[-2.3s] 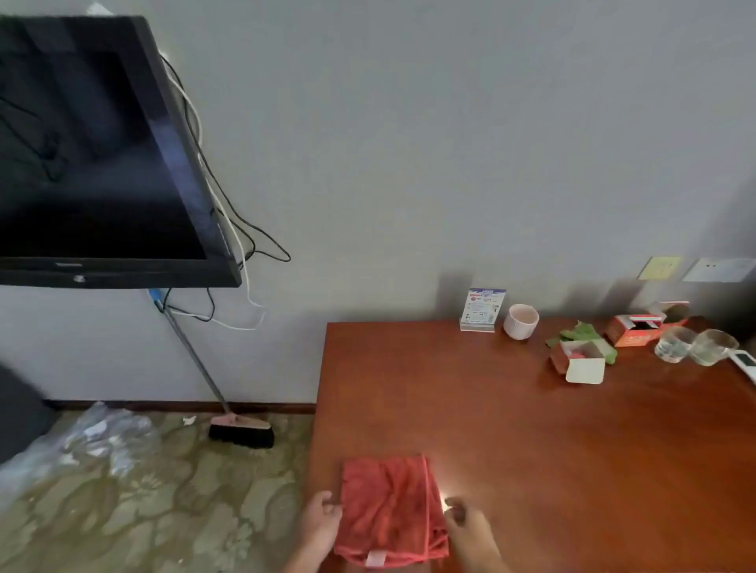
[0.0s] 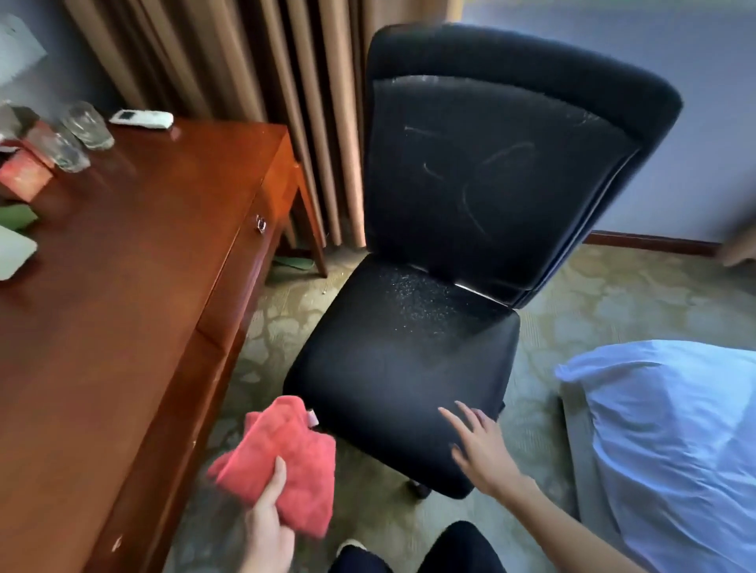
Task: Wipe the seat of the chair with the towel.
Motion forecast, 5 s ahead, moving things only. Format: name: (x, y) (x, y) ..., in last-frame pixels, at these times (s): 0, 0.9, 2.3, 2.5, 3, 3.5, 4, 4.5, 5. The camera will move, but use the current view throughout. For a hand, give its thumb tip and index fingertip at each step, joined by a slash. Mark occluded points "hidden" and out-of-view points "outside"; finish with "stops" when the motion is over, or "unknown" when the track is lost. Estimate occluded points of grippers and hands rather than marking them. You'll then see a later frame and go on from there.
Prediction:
red towel: (281, 463) (429, 418) (425, 313) (360, 303) (492, 333) (356, 282) (533, 334) (452, 288) (453, 282)
left hand: (282, 450)/(289, 447) (436, 463)/(451, 423) (433, 336)/(438, 318) (371, 319)/(369, 299) (481, 348)/(500, 339) (379, 288)/(374, 277) (528, 346)/(536, 338) (470, 307)/(475, 285) (435, 297)/(456, 285)
right hand: (452, 451)/(441, 411) (458, 422)/(463, 393) (471, 408)/(467, 382) (472, 406)/(469, 381) (470, 407)/(468, 380) (468, 406)/(465, 381) (486, 395)/(472, 378) (468, 402)/(464, 381) (480, 398)/(464, 384)

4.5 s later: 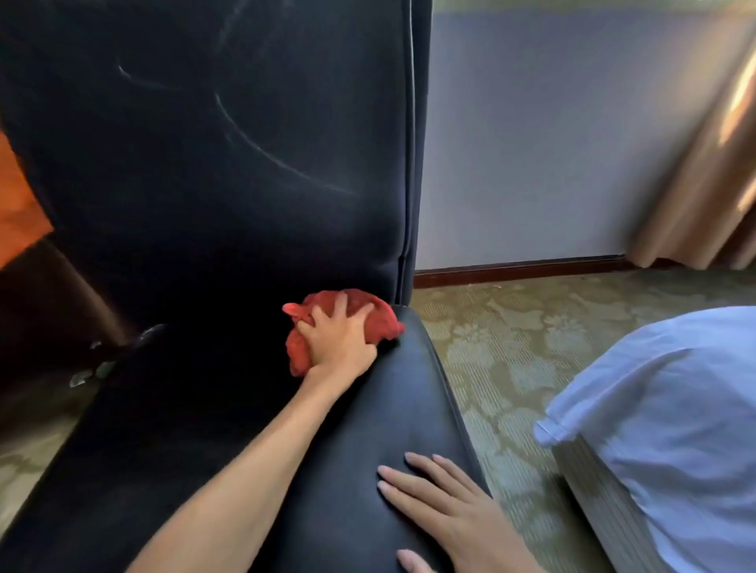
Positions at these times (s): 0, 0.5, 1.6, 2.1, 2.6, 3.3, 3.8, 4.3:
red towel: (340, 325) (334, 314) (301, 340) (374, 309) (415, 533) (431, 488) outside outside
left hand: (370, 344)/(371, 306) (306, 339)/(338, 311) (335, 372)/(343, 331) (399, 322)/(392, 298) outside/(456, 529) (447, 556)/(475, 500) outside outside
right hand: (394, 540)/(379, 487) (419, 519)/(382, 494) (411, 516)/(388, 464) (431, 492)/(403, 461) (500, 467)/(488, 455) (516, 449)/(510, 412) (452, 460)/(424, 434) (447, 476)/(432, 445)

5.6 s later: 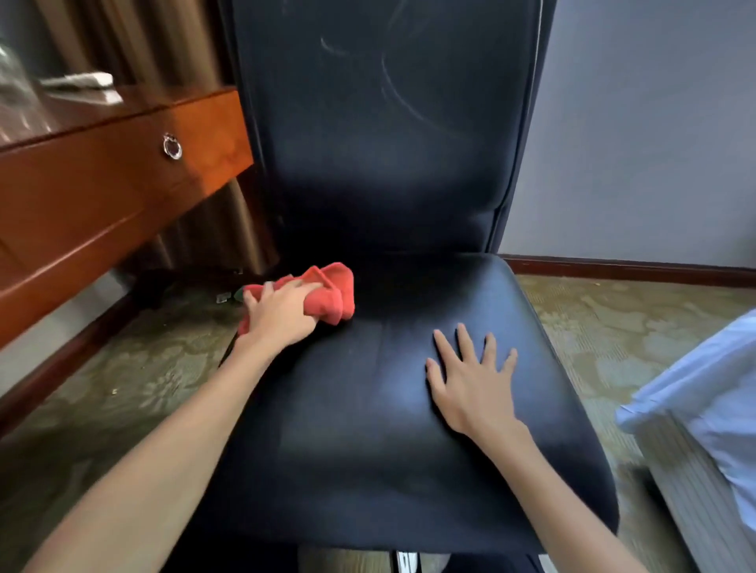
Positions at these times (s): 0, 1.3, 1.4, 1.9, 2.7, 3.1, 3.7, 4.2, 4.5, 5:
red towel: (305, 298) (372, 494) (417, 485) (417, 522) (370, 548) (378, 443) (302, 296) (309, 309) (328, 288) (279, 501)
black leather swivel chair: (384, 278) (358, 283) (359, 282) (356, 285) (358, 290) (364, 277) (370, 271) (354, 273) (382, 271) (375, 280)
left hand: (307, 323)/(327, 291) outside/(397, 528) (399, 535)/(432, 521) outside/(440, 568) outside/(396, 571) (399, 499)/(411, 434) (311, 325)/(334, 300) (316, 331)/(339, 298) (344, 313)/(349, 296) (275, 536)/(298, 474)
right hand: (430, 359)/(437, 329) (455, 343)/(445, 320) (455, 345)/(444, 320) (461, 344)/(450, 322) (459, 344)/(449, 324) (407, 357)/(438, 330) (417, 367)/(431, 351) (424, 360)/(431, 339) (417, 356)/(426, 326) (410, 358)/(421, 330)

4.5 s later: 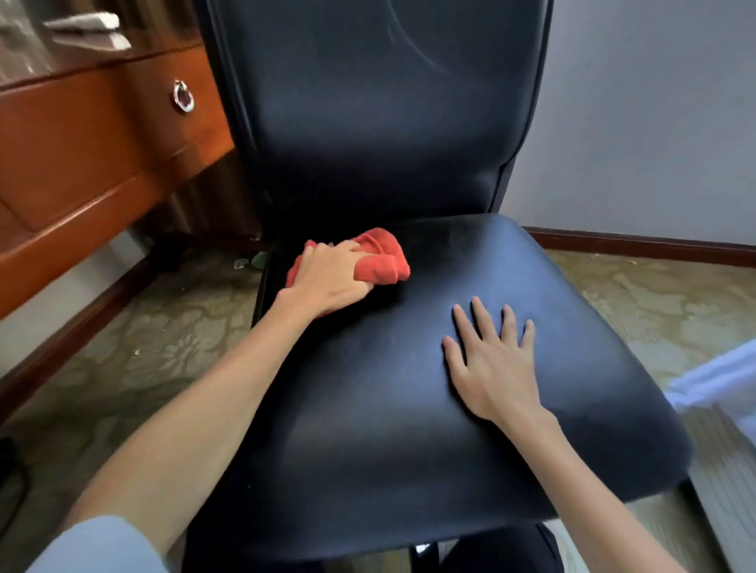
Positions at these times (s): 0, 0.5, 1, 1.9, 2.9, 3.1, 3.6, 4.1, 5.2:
red towel: (352, 260) (300, 486) (292, 329) (337, 533) (447, 464) (540, 504) (423, 458) (454, 284) (404, 389)
black leather swivel chair: (408, 242) (394, 256) (399, 265) (391, 274) (428, 284) (449, 279) (443, 272) (439, 245) (443, 244)
left hand: (370, 288)/(374, 269) (297, 522)/(320, 459) (294, 360)/(320, 321) (341, 551)/(367, 524) (466, 518)/(470, 460) (568, 563)/(611, 531) (424, 517)/(466, 485) (481, 308)/(504, 272) (397, 422)/(431, 410)
right hand: (449, 338)/(458, 305) (441, 340)/(452, 309) (434, 343)/(446, 311) (440, 341)/(449, 310) (607, 404)/(594, 370) (625, 417)/(603, 380) (610, 417)/(587, 379) (588, 401)/(582, 357) (621, 383)/(615, 349)

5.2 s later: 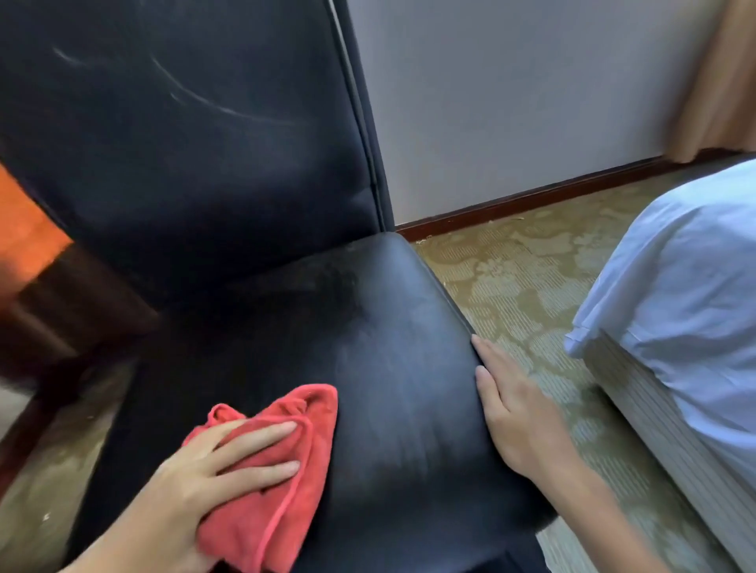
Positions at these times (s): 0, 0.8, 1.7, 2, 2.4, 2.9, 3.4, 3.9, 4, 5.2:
red towel: (266, 473) (363, 343) (291, 282) (522, 289) (291, 290) (423, 248) (361, 240) (399, 327) (393, 281) (468, 296)
black leather swivel chair: (272, 295) (273, 297) (287, 231) (287, 253) (282, 237) (306, 250) (296, 233) (312, 254) (329, 245) (395, 263)
left hand: (266, 514)/(302, 481) (368, 358)/(405, 325) (308, 282)/(315, 262) (529, 296)/(530, 284) (320, 277)/(330, 266) (446, 263)/(435, 262) (386, 236)/(387, 225) (411, 356)/(439, 313) (408, 297)/(428, 268) (504, 318)/(484, 318)
right hand: (481, 366)/(471, 332) (533, 352)/(507, 314) (451, 390)/(465, 326) (439, 396)/(454, 342) (438, 395)/(450, 342) (450, 389)/(458, 325) (460, 380)/(472, 312) (464, 399)/(488, 321) (478, 429)/(516, 338) (512, 452)/(501, 441)

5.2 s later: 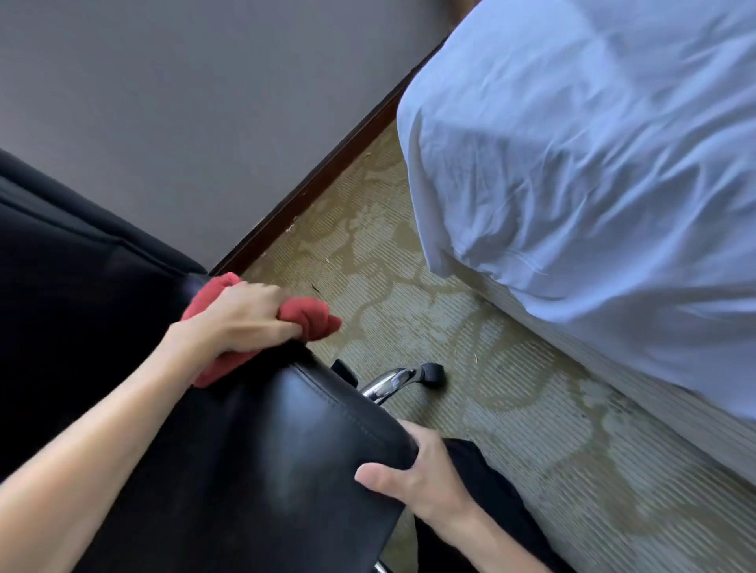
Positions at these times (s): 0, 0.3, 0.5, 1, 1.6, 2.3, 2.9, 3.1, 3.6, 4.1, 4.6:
red towel: (260, 321) (371, 413) (296, 364) (397, 428) (182, 320) (123, 341) outside outside outside outside (24, 461)
black leather swivel chair: (106, 366) (117, 370) (124, 373) (123, 374) (67, 393) outside outside outside outside outside outside
left hand: (300, 328)/(301, 325) (433, 504)/(426, 470) (349, 372)/(354, 354) (456, 493)/(439, 474) (215, 317)/(222, 283) (151, 333)/(154, 303) outside outside/(7, 552) outside/(47, 563) outside (50, 456)/(76, 427)

